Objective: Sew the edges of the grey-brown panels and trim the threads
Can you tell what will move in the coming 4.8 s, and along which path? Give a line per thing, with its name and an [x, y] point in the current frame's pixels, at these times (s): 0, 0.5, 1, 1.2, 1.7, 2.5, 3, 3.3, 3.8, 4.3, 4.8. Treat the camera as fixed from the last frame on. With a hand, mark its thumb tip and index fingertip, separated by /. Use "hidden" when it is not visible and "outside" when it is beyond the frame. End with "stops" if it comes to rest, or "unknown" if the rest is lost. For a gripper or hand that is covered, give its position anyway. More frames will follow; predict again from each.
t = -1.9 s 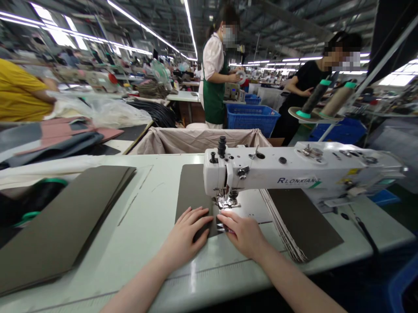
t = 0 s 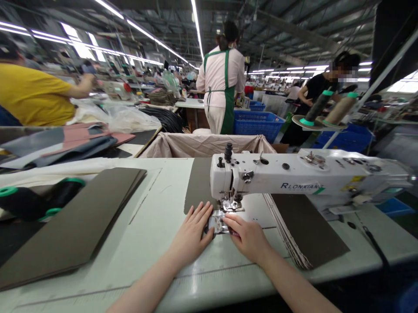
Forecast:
grey-brown panel: [199, 183] [198, 185] [158, 281] [176, 290] [190, 286] [195, 285] [197, 287] [198, 292] [190, 285] outside [123, 272]
pink thread snips: [227, 228] [227, 228] [281, 302] outside [276, 311] [275, 300] [273, 295] [287, 288] [262, 302] [275, 271] [256, 260]
left hand: [213, 229]/[215, 207] [210, 223]/[209, 205] [154, 281]/[171, 253] [183, 282]/[203, 261] [223, 285]/[232, 263] [259, 293]/[261, 298] [262, 296]/[262, 300] outside outside/[151, 300] [88, 306]/[96, 295] [29, 263]/[42, 255]
right hand: [235, 234]/[223, 220] [235, 234]/[223, 221] [287, 307]/[269, 280] outside outside [278, 312]/outside [278, 303]/outside [289, 298]/[287, 301] [261, 303]/[250, 278] [259, 277]/[259, 275] [243, 262]/[240, 249]

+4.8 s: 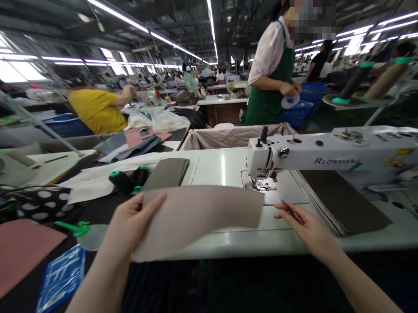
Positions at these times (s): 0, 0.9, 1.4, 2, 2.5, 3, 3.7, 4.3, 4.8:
grey-brown panel: [196, 217] [159, 185] [162, 184] [166, 184] stops
grey-brown panel: [343, 200] [342, 195] [340, 193] [262, 235] [236, 228] [246, 224] [245, 224] [245, 221] [241, 211]
pink thread snips: [293, 213] [345, 220] [358, 224] [266, 232] [261, 200] stops
left hand: [163, 195]/[160, 197] [178, 193]/[179, 186] unknown
right hand: [283, 213]/[278, 208] [333, 220]/[334, 204] [356, 225]/[345, 211] [262, 236]/[255, 230] [266, 204]/[258, 194] stops

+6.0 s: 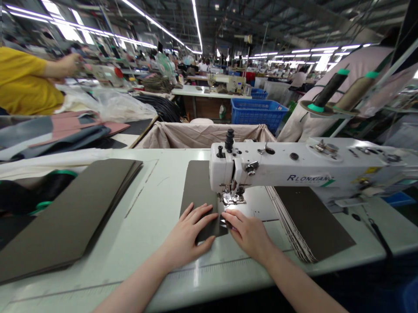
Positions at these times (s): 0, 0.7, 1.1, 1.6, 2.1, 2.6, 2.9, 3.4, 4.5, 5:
grey-brown panel: [202, 195] [200, 177] [199, 175] [199, 175] [199, 174] [196, 185] [165, 247] [175, 251] [173, 254] [174, 258]
pink thread snips: [225, 223] [225, 222] [225, 222] [225, 223] [226, 223] [228, 224] [232, 224] [286, 280] [266, 297] [263, 292]
right hand: [233, 228]/[223, 215] [234, 228]/[223, 215] [234, 229]/[222, 215] [234, 229]/[223, 215] [234, 228]/[223, 215] [234, 229]/[224, 216] [239, 230]/[230, 220] [281, 284]/[278, 289] [272, 312]/outside [271, 304]/outside

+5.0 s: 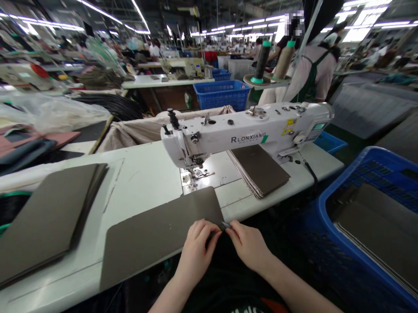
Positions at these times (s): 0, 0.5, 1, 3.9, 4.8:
grey-brown panel: [162, 235] [163, 232] [147, 289] [139, 162] [139, 162]
pink thread snips: [226, 225] [220, 230] [234, 207] hidden hidden
left hand: [216, 236]/[217, 236] [129, 277]/[136, 251] [57, 279]/[69, 274] unknown
right hand: [230, 229]/[233, 235] [219, 232]/[212, 222] [219, 213]/[221, 213] unknown

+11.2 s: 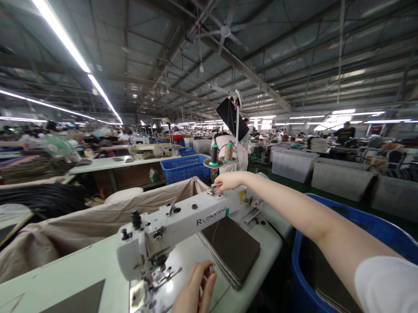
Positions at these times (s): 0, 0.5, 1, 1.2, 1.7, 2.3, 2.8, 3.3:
beige thread strand: [214, 233] [221, 226] [222, 222] [219, 218] [225, 229] [220, 226] [222, 223] [214, 219]
left hand: [215, 275]/[216, 268] [216, 257]/[217, 254] [217, 241]/[218, 240] [220, 238]/[222, 238] [229, 261]/[231, 261] [222, 253]/[223, 253] [219, 246]/[220, 246] [215, 239]/[215, 240]

